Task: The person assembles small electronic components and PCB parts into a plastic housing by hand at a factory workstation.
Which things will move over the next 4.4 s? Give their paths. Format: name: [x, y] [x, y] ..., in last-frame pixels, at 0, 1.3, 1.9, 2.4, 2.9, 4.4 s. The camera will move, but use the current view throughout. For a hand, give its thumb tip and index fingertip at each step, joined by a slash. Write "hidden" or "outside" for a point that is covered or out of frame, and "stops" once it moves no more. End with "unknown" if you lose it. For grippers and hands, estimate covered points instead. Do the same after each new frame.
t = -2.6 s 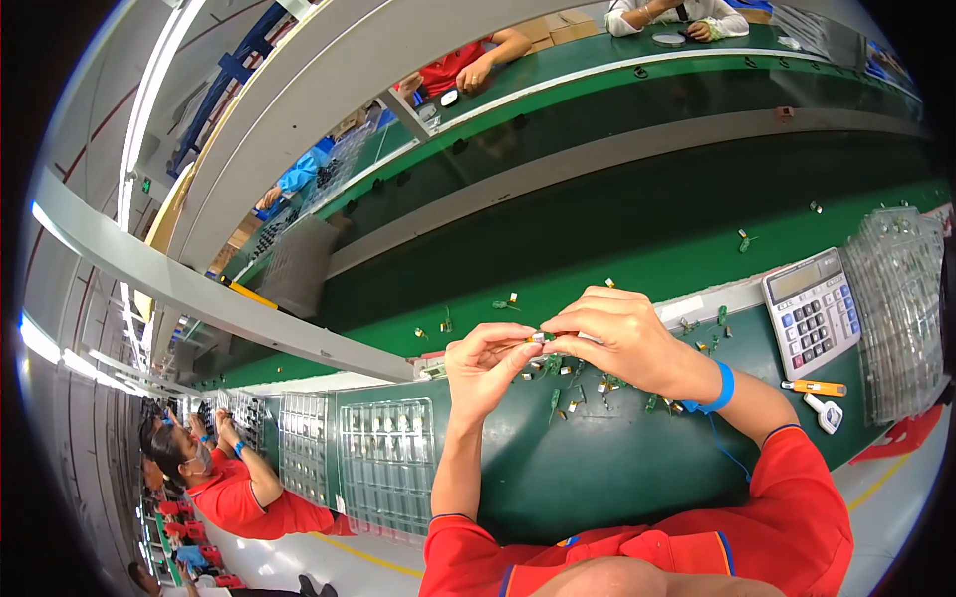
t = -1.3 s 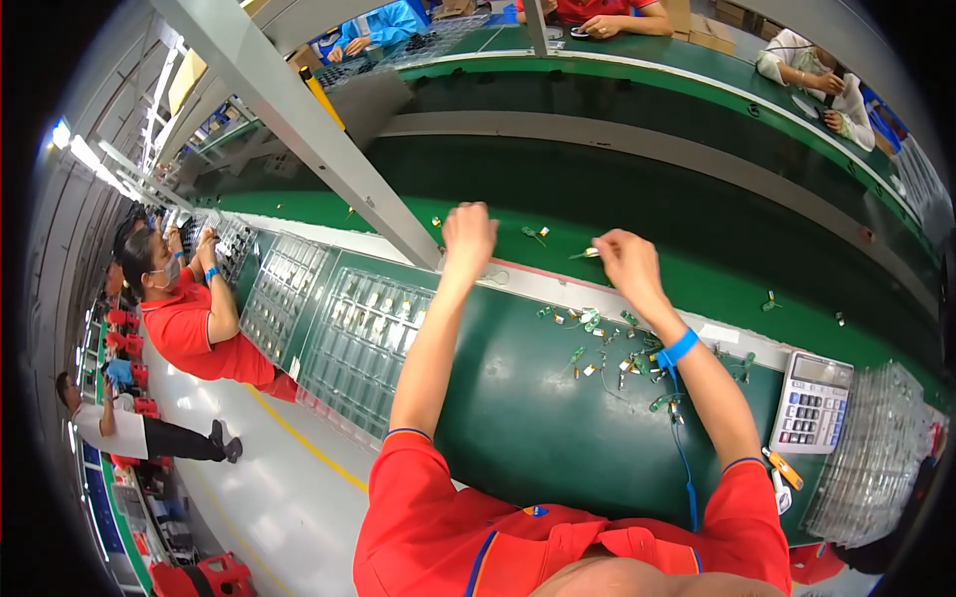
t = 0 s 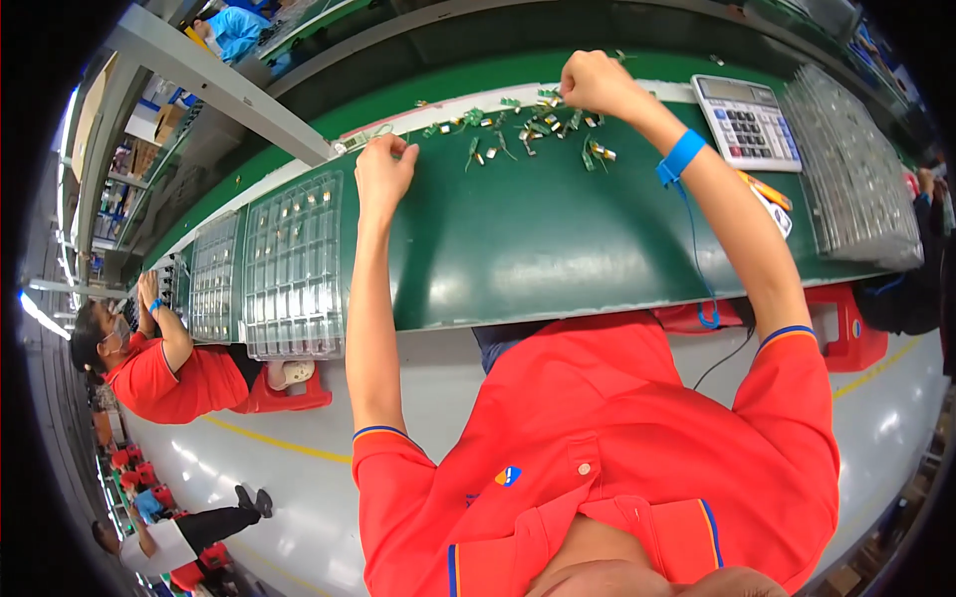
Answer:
small green circuit board with battery: hidden [410, 100] [486, 53] [488, 46] [497, 41] [496, 19]
small green circuit board with battery: [675, 84] [675, 84] [595, 101] [591, 134] hidden hidden
left hand: [412, 146]/[399, 147] [403, 92]/[409, 86] [485, 42]/[495, 41] [485, 37]/[496, 35] [498, 41]/[506, 37] [495, 30]/[498, 25]
right hand: [572, 93]/[569, 90] [458, 138]/[466, 128] [609, 76]/[606, 70] [596, 97]/[590, 95] [676, 67]/[671, 63] [511, 45]/[508, 18]

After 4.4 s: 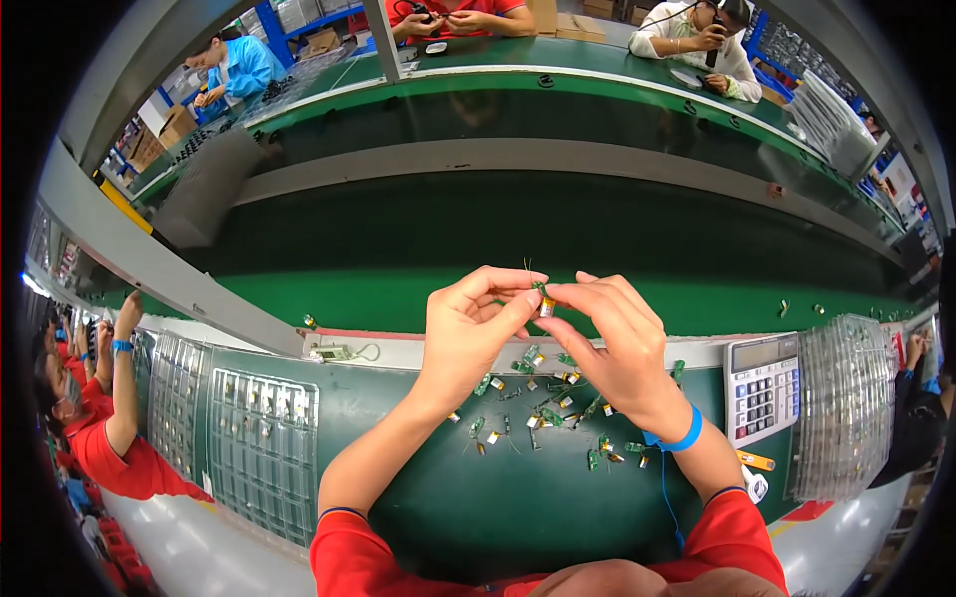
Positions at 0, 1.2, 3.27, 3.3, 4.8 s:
small green circuit board with battery: [542, 297] [548, 312] [554, 332] [554, 333] [530, 307]
left hand: [534, 296]/[539, 281] [534, 308]/[541, 296] [529, 336]/[522, 321] [529, 336]/[521, 322] [518, 343]/[514, 335]
right hand: [548, 320]/[558, 292] [570, 326]/[576, 317] [559, 343]/[569, 320] [558, 344]/[568, 321] [558, 297]/[559, 296]

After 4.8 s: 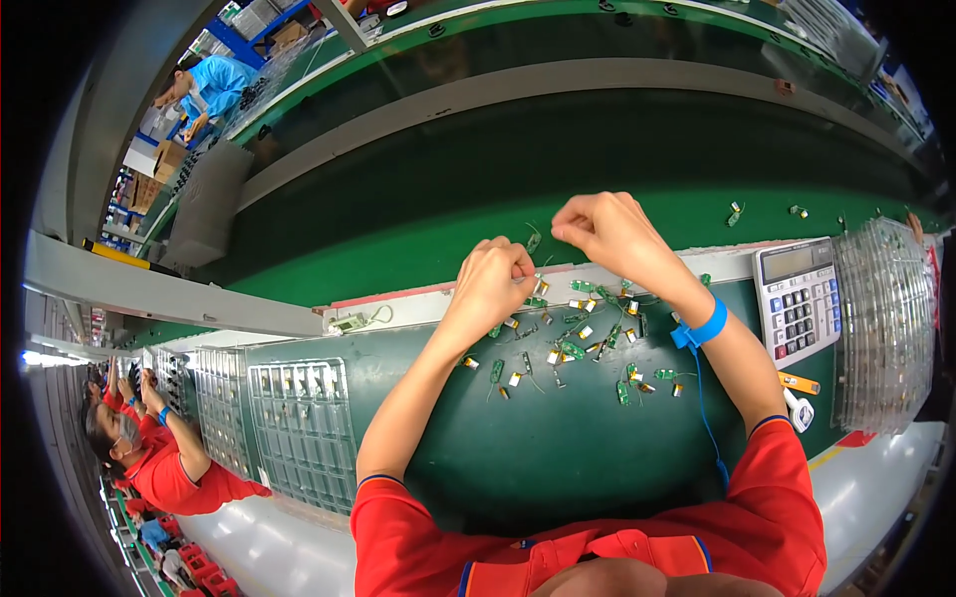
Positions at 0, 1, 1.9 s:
small green circuit board with battery: [538, 293] [518, 224] [528, 228]
left hand: [531, 278]/[525, 270] [512, 228]/[515, 213] [516, 226]/[520, 215]
right hand: [560, 222]/[563, 222] [553, 247]/[530, 227] [544, 231]/[546, 226]

